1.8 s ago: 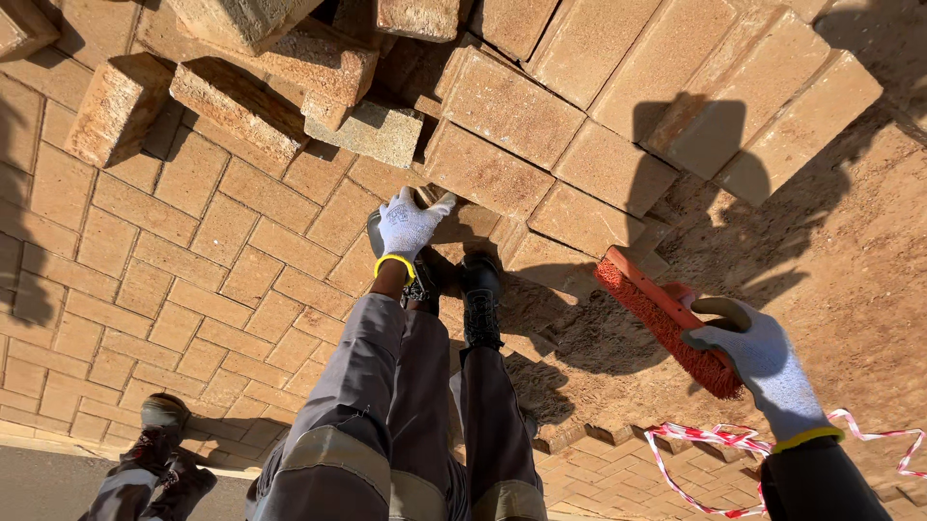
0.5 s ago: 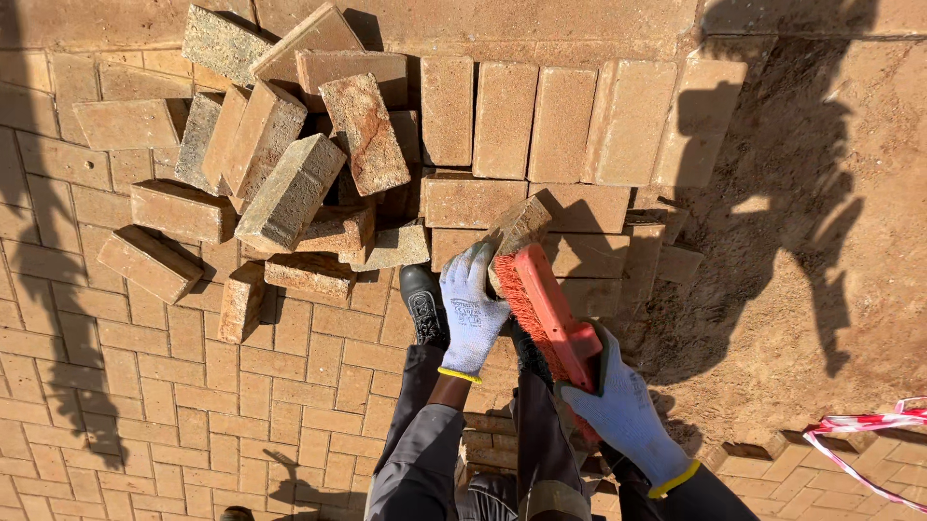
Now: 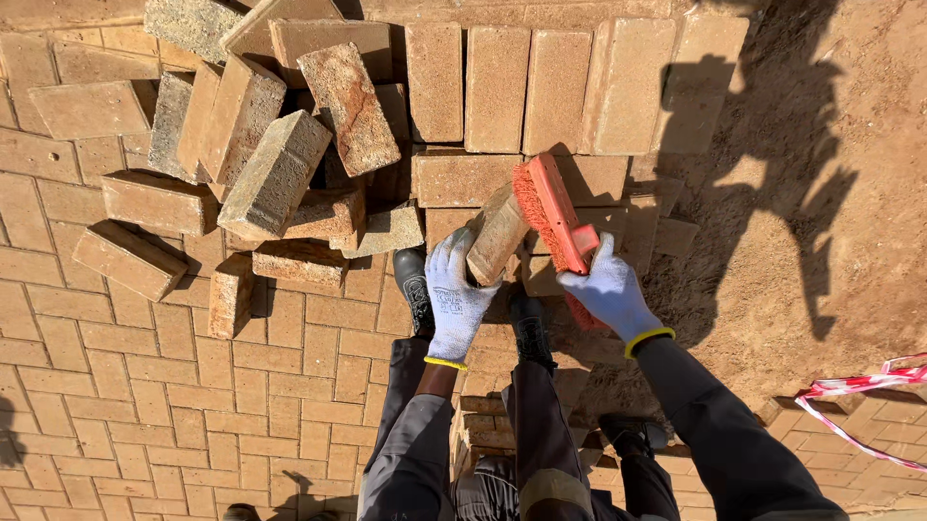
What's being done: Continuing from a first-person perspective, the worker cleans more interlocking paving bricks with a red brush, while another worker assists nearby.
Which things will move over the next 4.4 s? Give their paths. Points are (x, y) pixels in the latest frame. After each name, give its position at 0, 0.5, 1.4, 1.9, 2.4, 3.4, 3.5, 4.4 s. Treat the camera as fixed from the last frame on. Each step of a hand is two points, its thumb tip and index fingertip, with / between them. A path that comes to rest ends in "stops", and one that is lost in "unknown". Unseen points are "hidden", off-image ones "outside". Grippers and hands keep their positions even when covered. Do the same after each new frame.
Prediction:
red scrub brush: (559, 232) (576, 204) (556, 176) (558, 172) (559, 192) (600, 141) (539, 207) (582, 208)
tan paving brick: (498, 234) (505, 238) (467, 219) (470, 212) (492, 185) (520, 160) (511, 147) (534, 195)
left hand: (499, 276)/(473, 237) (501, 276)/(473, 235) (414, 241)/(430, 228) (420, 214)/(433, 226) (480, 201)/(503, 202) (501, 164)/(512, 160) (500, 163)/(518, 166) (557, 218)/(517, 207)
right hand: (560, 292)/(590, 253) (564, 261)/(601, 219) (544, 233)/(580, 194) (550, 231)/(585, 192) (538, 248)/(582, 205) (568, 221)/(626, 172) (556, 265)/(598, 215) (562, 251)/(582, 228)

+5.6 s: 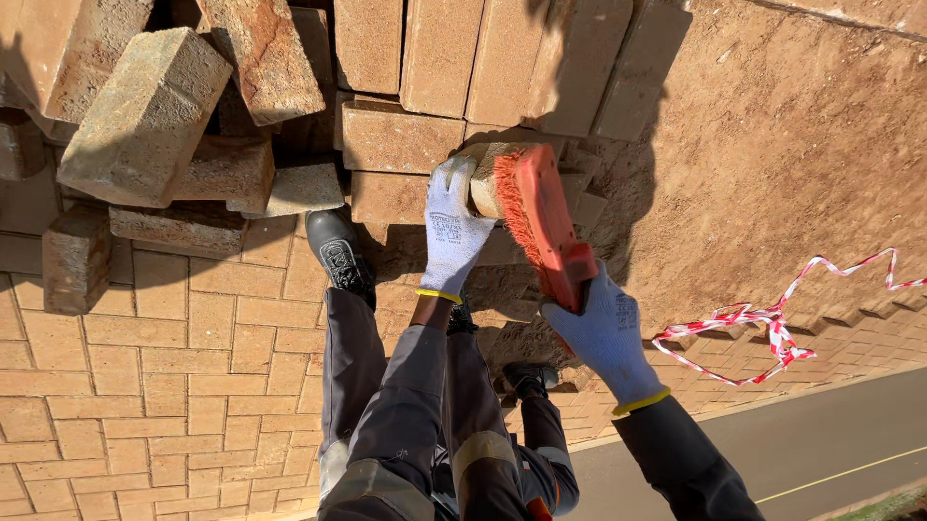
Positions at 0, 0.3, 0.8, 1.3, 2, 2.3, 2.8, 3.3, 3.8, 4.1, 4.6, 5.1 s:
red scrub brush: (542, 232) (592, 235) (552, 316) (579, 299) (573, 313) (592, 306) (589, 219) (576, 244) (519, 278) (582, 219) (546, 205) (537, 235)
tan paving brick: (490, 177) (450, 140) (205, 40) (334, 22) (334, 22) (334, 22) (334, 22) (334, 22) (334, 22) (334, 22) hidden hidden
tan paving brick: (504, 242) (504, 242) (504, 242) (504, 242) (545, 253) (570, 261) (551, 219) (530, 219) (536, 207) (504, 198) (479, 214) (460, 216)
left hand: (501, 204)/(475, 162) (478, 172)/(430, 144) (257, 123)/(199, 114) (446, 215)/(440, 210) (538, 263)/(498, 246) (549, 294)/(525, 260) (509, 262)/(507, 218) (498, 259)/(491, 214) (494, 259)/(489, 215) (490, 244)/(450, 215) (425, 213)/(420, 231) (409, 217)/(438, 220)
right hand: (552, 285)/(597, 252) (562, 258)/(586, 250) (559, 342)/(568, 317) (595, 304)/(590, 295) (572, 325)/(570, 312) (578, 321)/(586, 310) (568, 269)/(587, 258) (556, 292)/(582, 274) (531, 324)/(556, 295) (561, 271)/(588, 256) (531, 259)/(563, 233) (522, 291)/(541, 264)

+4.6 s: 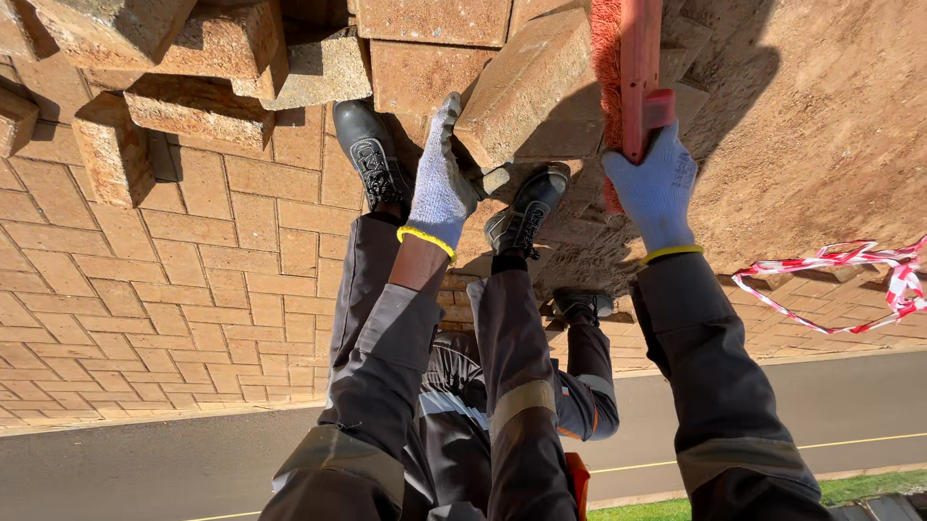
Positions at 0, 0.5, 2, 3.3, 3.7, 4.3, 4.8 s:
red scrub brush: (629, 80) (609, 121) (636, 62) (678, 76) (706, 75) (624, 125) outside
tan paving brick: (530, 87) (504, 87) (539, 72) (573, 72) (548, 83) (539, 77) (573, 49)
left hand: (457, 87)/(457, 117) (437, 92)/(477, 99) (502, 68)/(502, 95) (523, 88)/(530, 54) (518, 108)/(535, 75) (522, 101)/(541, 77) (528, 46)/(556, 50)
right hand: (598, 157)/(646, 122) (580, 198)/(611, 163) (612, 145)/(657, 100) (634, 166)/(688, 134) (657, 170)/(700, 146) (627, 214)/(677, 161) (684, 127)/(734, 72)

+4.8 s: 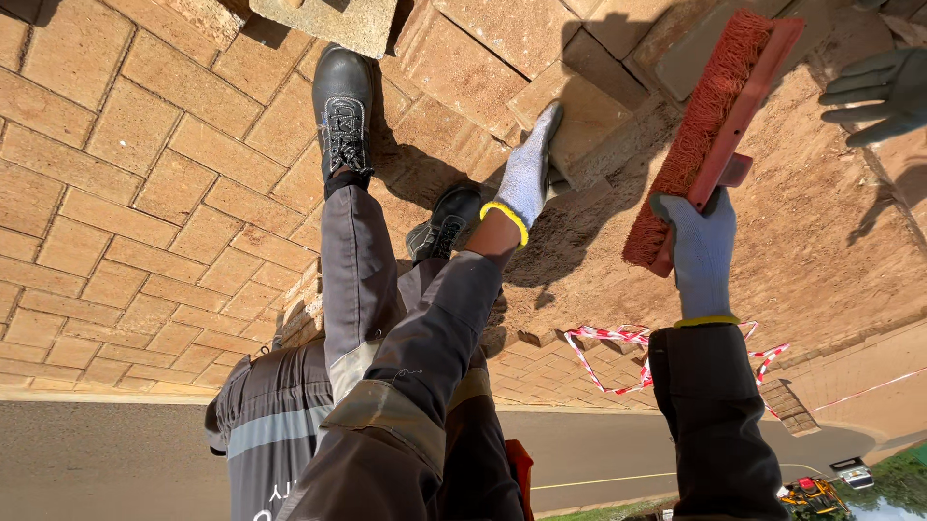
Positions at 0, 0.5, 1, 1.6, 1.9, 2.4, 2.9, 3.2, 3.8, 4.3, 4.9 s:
red scrub brush: (713, 142) (643, 161) (688, 80) (641, 147) (625, 154) (595, 170) (594, 166) (592, 162) (618, 172) (541, 92) (532, 87)
tan paving brick: (574, 122) (556, 115) (538, 112) (536, 98) (454, 43) outside outside stops
tan paving brick: (461, 72) (461, 72) (461, 72) (461, 72) (461, 72) (461, 72) (461, 72) (481, 83) (433, 85) (434, 84) (441, 90)
left hand: (557, 101)/(560, 116) (554, 74)/(534, 75) (572, 149)/(547, 82) (572, 137)/(543, 75) (520, 74)/(460, 24) outside (466, 71)/(417, 56) (476, 103)/(446, 77) (421, 124)/(389, 90) (443, 137)/(405, 95) (440, 115)/(395, 84)
right hand: (653, 212)/(687, 188) (642, 221)/(678, 178) (641, 178)/(703, 155) (621, 208)/(667, 181) (625, 201)/(668, 167) (609, 185)/(631, 166) (608, 179)/(630, 153) (604, 181)/(628, 153) (607, 206)/(625, 193) (543, 189)/(580, 126) (532, 156)/(566, 108)

